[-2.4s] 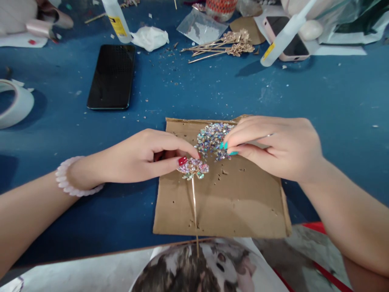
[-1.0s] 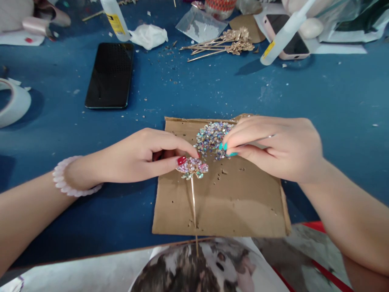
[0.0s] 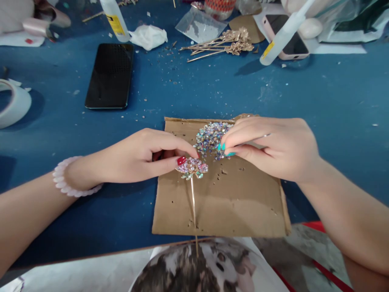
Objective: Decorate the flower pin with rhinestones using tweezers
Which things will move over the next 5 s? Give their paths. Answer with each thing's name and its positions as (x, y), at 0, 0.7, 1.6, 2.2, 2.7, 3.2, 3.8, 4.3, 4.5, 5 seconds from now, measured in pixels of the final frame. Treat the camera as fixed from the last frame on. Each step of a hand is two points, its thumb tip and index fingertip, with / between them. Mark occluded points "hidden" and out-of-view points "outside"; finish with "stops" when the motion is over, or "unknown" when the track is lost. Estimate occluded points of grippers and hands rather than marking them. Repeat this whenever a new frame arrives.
metal tweezers: (247, 142) (254, 143) (247, 142) (247, 142) (246, 141) (248, 141) (245, 141) (246, 137) (254, 114) (239, 115)
right hand: (226, 145)/(227, 155) (228, 147)/(231, 159) (225, 146)/(226, 154) (225, 147)/(227, 155) (226, 146)/(227, 154) (225, 146)/(228, 155) (224, 145)/(224, 153) (226, 140)/(226, 150) (234, 118)/(227, 125) (226, 122)/(224, 126)

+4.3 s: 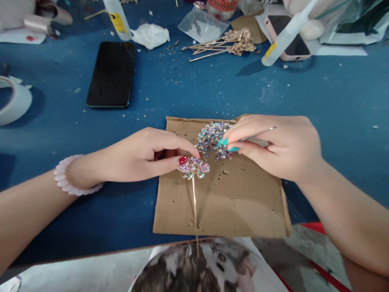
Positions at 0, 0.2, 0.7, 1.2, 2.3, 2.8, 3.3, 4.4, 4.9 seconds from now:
metal tweezers: (249, 137) (257, 114) (241, 115) (239, 130) (238, 131) (268, 118) (249, 127) (243, 138) (232, 142)
left hand: (184, 158)/(200, 157) (185, 159)/(200, 158) (184, 157)/(199, 157) (184, 158)/(196, 158) (182, 159)/(194, 158) (181, 159)/(196, 157) (180, 157)/(194, 157) stops
right hand: (228, 140)/(228, 150) (237, 118)/(230, 125) (228, 122)/(226, 126) (225, 135)/(220, 139) (228, 132)/(225, 139) (261, 121)/(255, 130) (242, 131)/(239, 138) (255, 141)/(247, 139) (245, 144)/(235, 145)

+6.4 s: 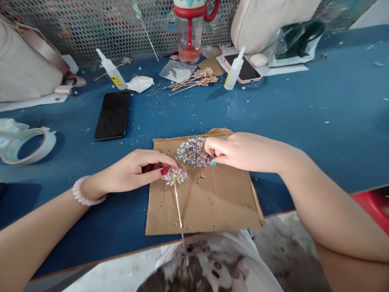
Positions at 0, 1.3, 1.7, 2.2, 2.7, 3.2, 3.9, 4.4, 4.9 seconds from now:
metal tweezers: (210, 157) (209, 169) (208, 162) (209, 155) (209, 157) (207, 152) (216, 154) (222, 149) (220, 148)
right hand: (214, 158)/(217, 157) (217, 174)/(221, 170) (215, 166)/(219, 164) (217, 159)/(221, 158) (217, 161)/(222, 160) (215, 158)/(218, 156) (209, 160)/(211, 158) (210, 154)/(212, 156) (211, 151)/(211, 153)

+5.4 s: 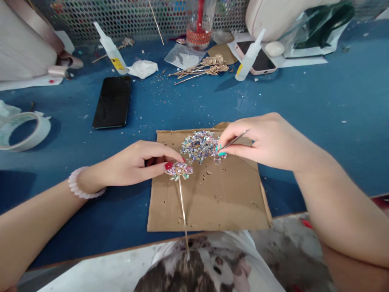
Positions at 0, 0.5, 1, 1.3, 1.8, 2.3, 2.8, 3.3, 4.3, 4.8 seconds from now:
metal tweezers: (232, 142) (232, 142) (240, 145) (238, 155) (214, 163) (211, 164) (210, 165) stops
left hand: (171, 163)/(183, 163) (170, 165)/(184, 162) (171, 163)/(185, 162) (171, 162)/(188, 162) (173, 164)/(189, 163) (172, 164)/(190, 162) (172, 163)/(189, 161) (172, 163)/(188, 161) (163, 171)/(193, 158) (165, 174)/(193, 161)
right hand: (221, 147)/(221, 148) (220, 147)/(220, 149) (220, 151)/(223, 154) (210, 164)/(213, 165) (191, 171)/(193, 172) (190, 170)/(190, 173) (189, 170)/(189, 174) (188, 171)/(188, 175) (190, 170)/(186, 179) (188, 170)/(190, 177)

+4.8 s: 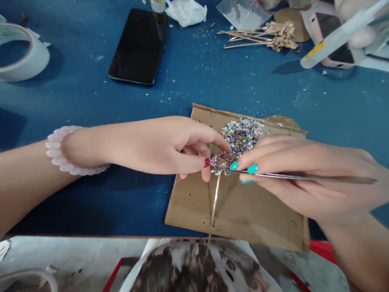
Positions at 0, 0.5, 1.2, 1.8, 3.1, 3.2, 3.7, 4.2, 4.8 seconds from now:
right hand: (242, 167)/(253, 179) (241, 167)/(252, 177) (244, 164)/(251, 177) (242, 166)/(252, 175) (240, 171)/(252, 179) (240, 170)/(252, 178) (245, 173)/(259, 181) stops

